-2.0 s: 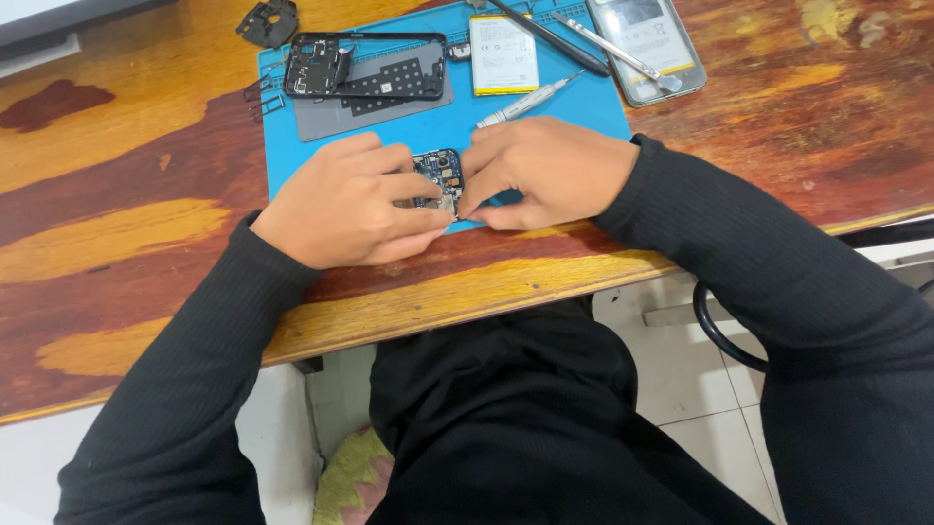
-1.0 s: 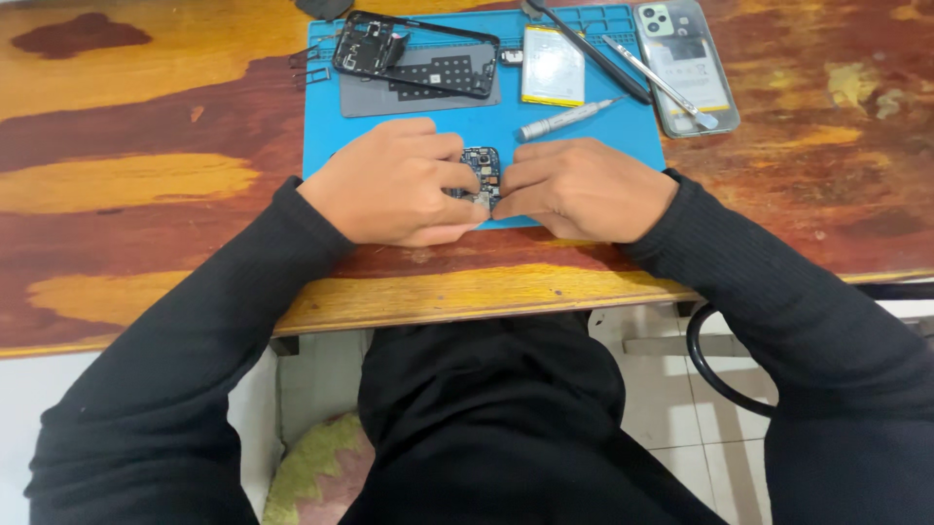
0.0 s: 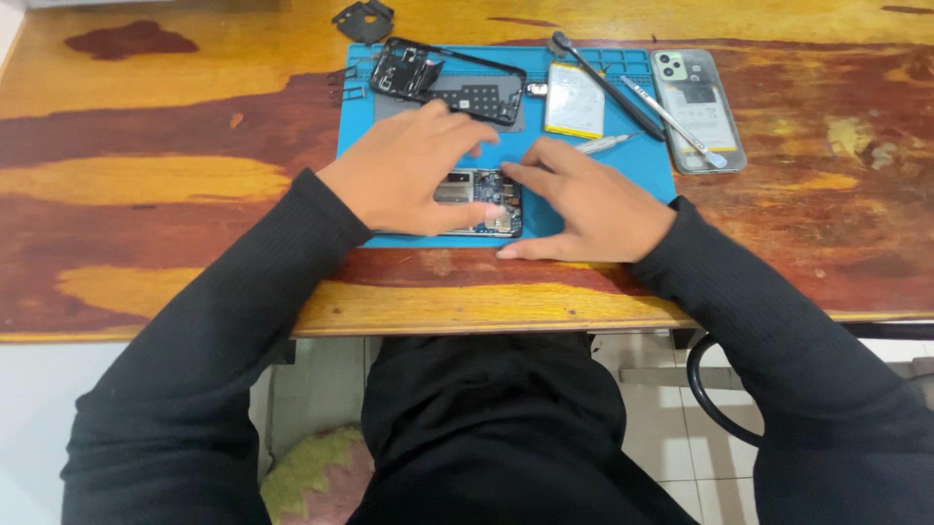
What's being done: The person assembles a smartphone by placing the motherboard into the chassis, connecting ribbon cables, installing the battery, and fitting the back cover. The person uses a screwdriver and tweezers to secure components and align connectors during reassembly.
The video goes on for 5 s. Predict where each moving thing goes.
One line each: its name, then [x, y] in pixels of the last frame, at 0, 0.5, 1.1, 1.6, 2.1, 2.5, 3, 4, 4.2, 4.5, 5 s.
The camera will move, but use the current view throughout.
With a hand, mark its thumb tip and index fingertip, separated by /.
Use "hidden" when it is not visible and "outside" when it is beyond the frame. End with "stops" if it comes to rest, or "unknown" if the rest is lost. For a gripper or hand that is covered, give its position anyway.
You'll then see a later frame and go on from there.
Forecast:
open smartphone chassis with motherboard: [455, 197] [451, 223] [452, 217] [445, 223] [449, 215] [465, 159] [488, 165] [487, 178] stops
left hand: [489, 214]/[488, 142] [496, 229]/[483, 175] [501, 227]/[478, 170] [501, 232]/[477, 179] [499, 224]/[483, 157] [490, 100]/[470, 85] [497, 106]/[479, 77] [504, 119]/[505, 88] [503, 121]/[503, 97] [506, 122]/[506, 96] [506, 124]/[508, 90]
right hand: [509, 262]/[510, 169] [504, 259]/[499, 171] [509, 259]/[509, 171] [510, 257]/[515, 184] [508, 251]/[506, 160] [527, 111]/[516, 38] [535, 104]/[521, 106] [530, 109]/[517, 109] [528, 110]/[516, 110] [533, 104]/[517, 114] [536, 102]/[522, 114]

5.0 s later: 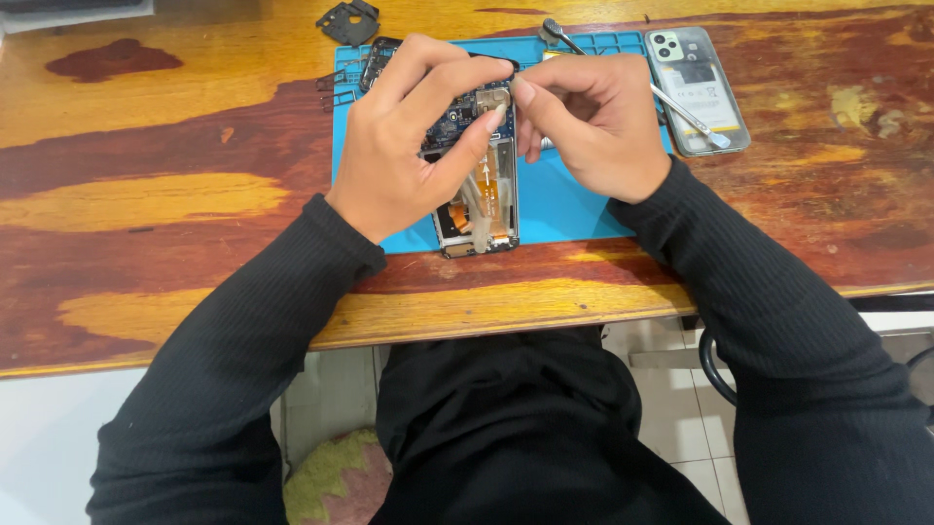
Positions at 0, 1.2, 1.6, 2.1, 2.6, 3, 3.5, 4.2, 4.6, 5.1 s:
right hand: [522, 91]/[507, 105] [521, 91]/[504, 106] [522, 91]/[507, 106] [522, 89]/[505, 105] [520, 93]/[503, 104] [521, 91]/[506, 106] [520, 90]/[506, 106] [516, 93]/[499, 108] [514, 91]/[514, 132] [516, 92]/[508, 129]

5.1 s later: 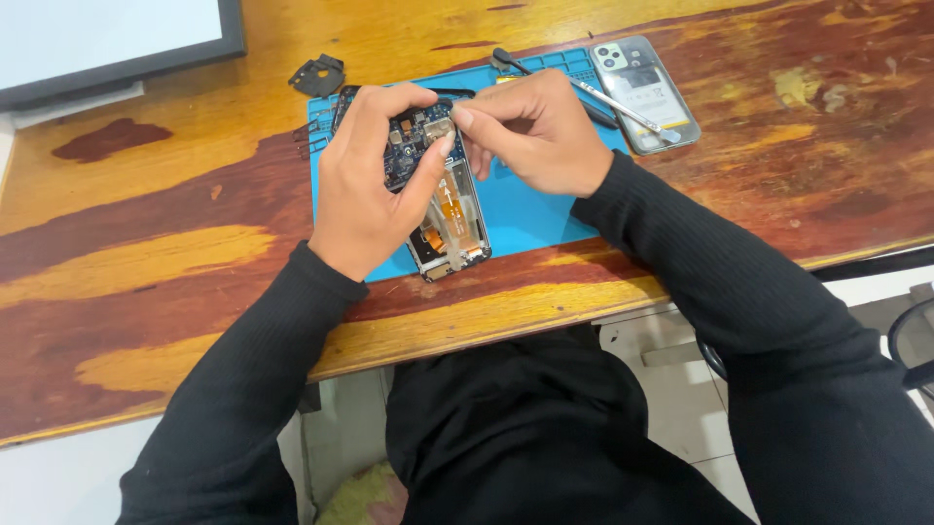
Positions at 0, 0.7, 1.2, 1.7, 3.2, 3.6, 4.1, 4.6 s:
left hand: [443, 141]/[424, 100] [442, 144]/[425, 101] [441, 140]/[429, 100] [441, 140]/[432, 102] [437, 137]/[442, 112] [437, 141]/[442, 116] [437, 138]/[438, 108] [434, 139]/[427, 99]
right hand: [460, 116]/[461, 150] [458, 118]/[468, 156] [459, 115]/[466, 155] [459, 114]/[466, 155] [464, 131]/[436, 118] [454, 129]/[430, 125] [461, 130]/[436, 120] [459, 121]/[454, 146]

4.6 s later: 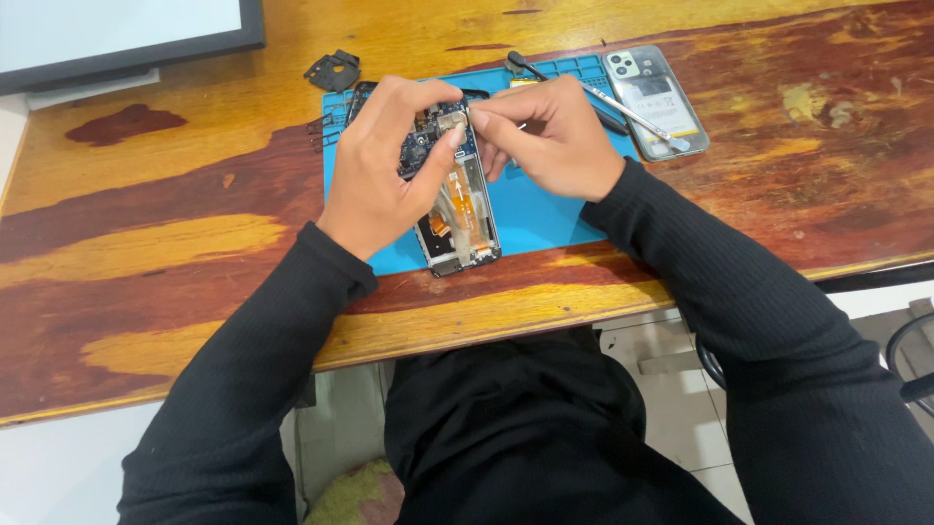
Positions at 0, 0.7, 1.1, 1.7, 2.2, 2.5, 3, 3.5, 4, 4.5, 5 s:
open smartphone chassis with motherboard: [451, 191] [451, 191] [445, 191] [444, 194] [443, 192] [443, 192] [440, 193] [429, 175] [444, 148] [451, 214] [452, 214]
left hand: [454, 137]/[450, 97] [454, 136]/[446, 96] [445, 130]/[440, 94] [451, 134]/[436, 100] [453, 135]/[435, 100] [453, 135]/[435, 100] [453, 136]/[436, 101] [412, 103]/[398, 74] [387, 110]/[389, 83] [418, 261]/[418, 185] [420, 263]/[418, 187]
right hand: [477, 120]/[471, 145] [475, 139]/[453, 120] [479, 143]/[452, 114] [476, 152]/[448, 118] [477, 147]/[447, 119] [477, 153]/[448, 115] [475, 155]/[447, 120] [452, 173]/[444, 140] [464, 212]/[459, 106] [493, 255]/[449, 176] [486, 259]/[443, 175]

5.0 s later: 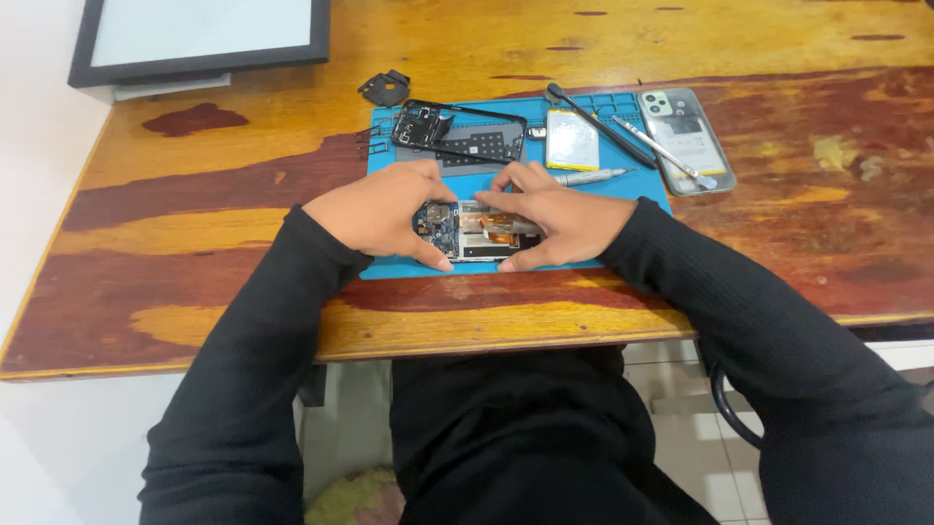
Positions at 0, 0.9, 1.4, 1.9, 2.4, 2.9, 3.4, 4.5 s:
left hand: [445, 272]/[450, 203] [457, 282]/[461, 229] [452, 279]/[447, 237] [450, 280]/[447, 227] [441, 281]/[445, 207] [450, 259]/[460, 215] [446, 264]/[461, 215] [447, 231]/[457, 201]
right hand: [507, 275]/[474, 194] [490, 296]/[472, 242] [485, 293]/[460, 241] [483, 293]/[465, 240] [478, 298]/[469, 239] [490, 272]/[476, 236] [498, 247]/[489, 238] [485, 253]/[469, 239]

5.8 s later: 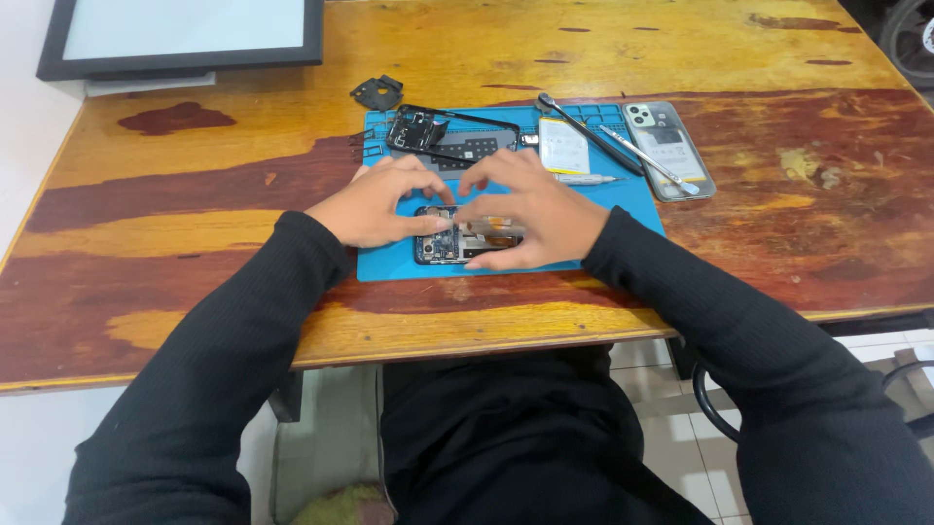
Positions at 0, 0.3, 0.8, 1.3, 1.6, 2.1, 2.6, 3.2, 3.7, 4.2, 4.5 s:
right hand: [476, 270]/[458, 224] [482, 276]/[458, 234] [481, 260]/[472, 225] [482, 267]/[464, 243] [481, 273]/[469, 241] [482, 278]/[458, 242] stops

